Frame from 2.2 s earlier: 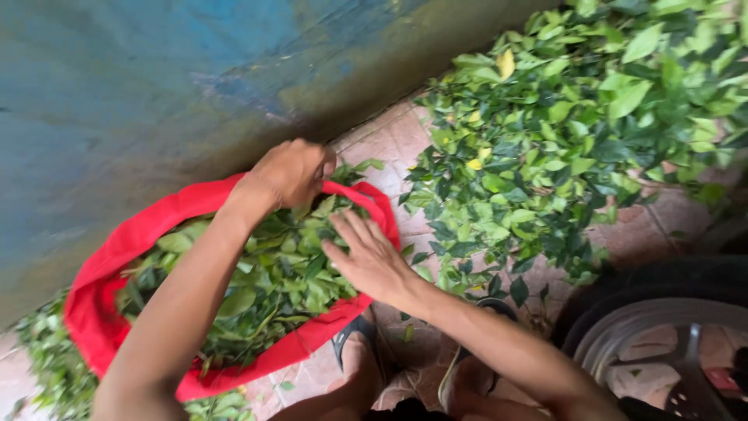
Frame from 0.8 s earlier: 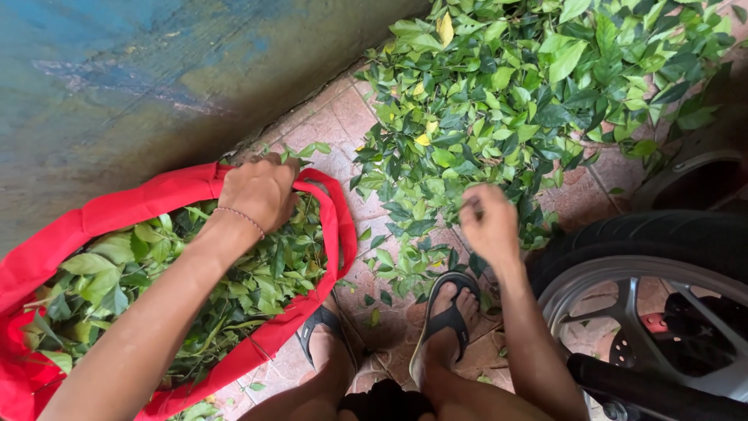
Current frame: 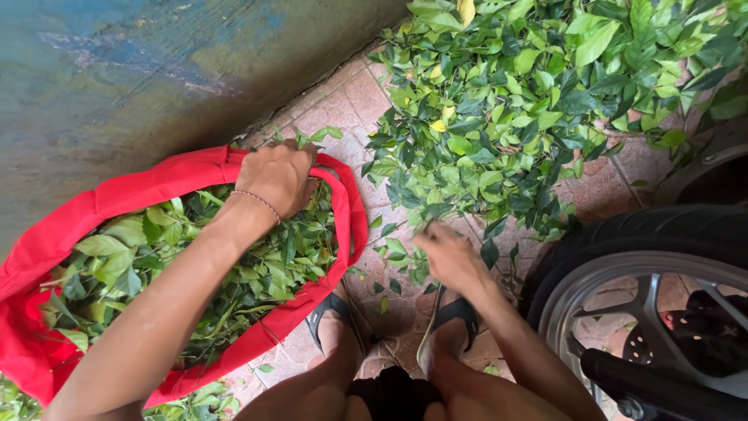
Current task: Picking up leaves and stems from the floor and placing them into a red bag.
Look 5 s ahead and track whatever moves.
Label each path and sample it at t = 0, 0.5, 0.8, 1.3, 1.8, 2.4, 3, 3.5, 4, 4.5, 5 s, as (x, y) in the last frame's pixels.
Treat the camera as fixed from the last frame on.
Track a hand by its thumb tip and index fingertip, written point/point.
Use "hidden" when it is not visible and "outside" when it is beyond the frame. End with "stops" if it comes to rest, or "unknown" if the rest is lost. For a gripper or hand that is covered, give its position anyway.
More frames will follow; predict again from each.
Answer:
red fabric bag: (181, 275) (172, 277) (180, 280) (177, 271) (167, 282) (167, 282) (164, 283) (165, 284) (167, 287) (153, 279) (160, 269)
small green leafy sprig: (411, 248) (410, 207) (421, 220) hidden hidden hidden hidden hidden hidden hidden hidden
handful of green leaves and stems: hidden hidden hidden hidden hidden (400, 151) (375, 127) (375, 128) (370, 132) hidden hidden
left hand: (311, 181)/(302, 162) (308, 178)/(296, 161) (276, 173)/(277, 149) (265, 181)/(268, 156) (258, 182)/(268, 162) (251, 167)/(266, 154) (243, 153)/(254, 145) (243, 156)/(254, 148) (252, 160)/(255, 146) (252, 167)/(257, 148) (313, 260)/(305, 229)
right hand: (430, 246)/(422, 243) (421, 213)/(422, 210) (415, 235)/(440, 225) (402, 230)/(389, 212) (415, 218)/(405, 211) (409, 167)/(401, 164) (392, 157)/(381, 147) (387, 137)/(379, 132) (381, 183)/(399, 163) (280, 257)/(259, 240) (340, 236)/(336, 235)

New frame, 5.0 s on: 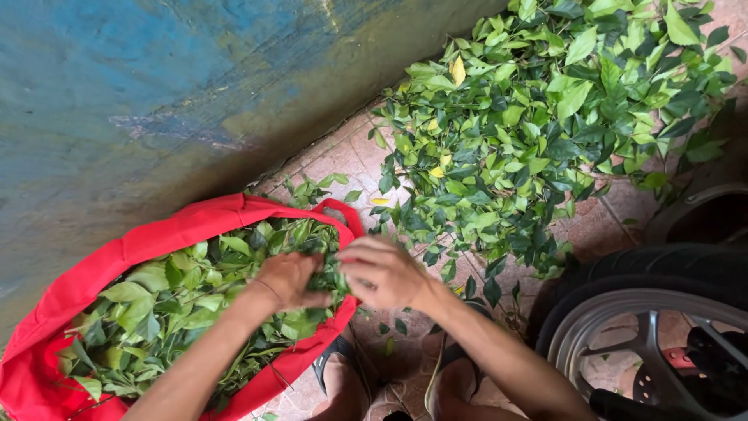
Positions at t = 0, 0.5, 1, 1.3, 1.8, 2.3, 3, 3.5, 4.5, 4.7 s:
red fabric bag: (181, 310) (174, 321) (181, 314) (180, 315) (181, 319) (218, 308) (225, 292) (229, 291) (198, 311) (190, 312)
thin twig with leaves: hidden hidden (511, 167) (471, 175) (477, 174) hidden hidden hidden hidden hidden
small bunch of leaf scraps: hidden hidden hidden hidden hidden (541, 319) (544, 297) (550, 285) (451, 240) hidden
left hand: (325, 298)/(316, 267) (293, 243)/(291, 220) (325, 229)/(320, 218) (339, 226)/(334, 214) (299, 209)/(296, 198) (308, 228)/(306, 225) (338, 279)/(334, 267) (354, 282)/(349, 269) (295, 216)/(298, 196) (263, 213)/(269, 195)
right hand: (352, 274)/(348, 273) (454, 164)/(439, 134) (504, 178)/(511, 171) (460, 189)/(463, 178) (474, 172)/(481, 169) (329, 285)/(328, 278) (508, 322)/(534, 291) (523, 298)/(532, 286) (431, 250)/(431, 247) (308, 303)/(305, 298)

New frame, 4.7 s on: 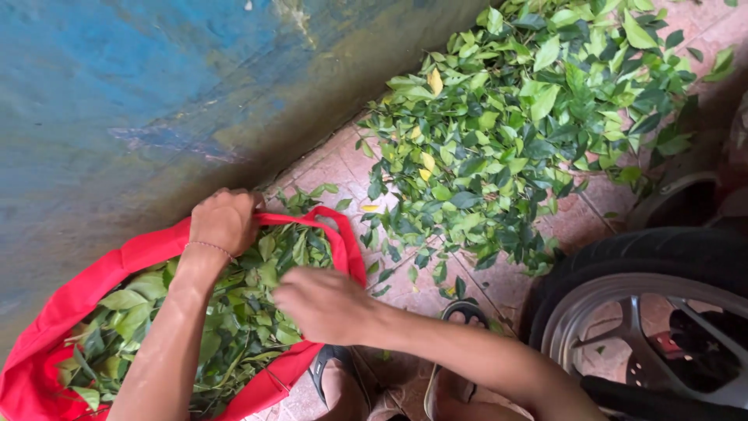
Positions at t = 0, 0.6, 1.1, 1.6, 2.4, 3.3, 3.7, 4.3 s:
red fabric bag: (181, 322) (189, 306) (183, 300) stops
long stem with pale green leaves: hidden (406, 130) (406, 130) (416, 136) (403, 127) (376, 117) (389, 73) (365, 59)
left hand: (253, 221)/(259, 204) (269, 218)/(270, 200) (313, 195)/(315, 176) (383, 140)/(386, 140) (386, 148)/(390, 162) (338, 154)/(344, 158) (346, 125)/(354, 109) (355, 108)/(352, 97)
right hand: (297, 305)/(293, 300) (433, 133)/(425, 125) (439, 125)/(437, 108) (461, 105)/(453, 93) (397, 192)/(398, 195) (483, 109)/(463, 92) (477, 113)/(464, 100) (381, 164)/(368, 147)

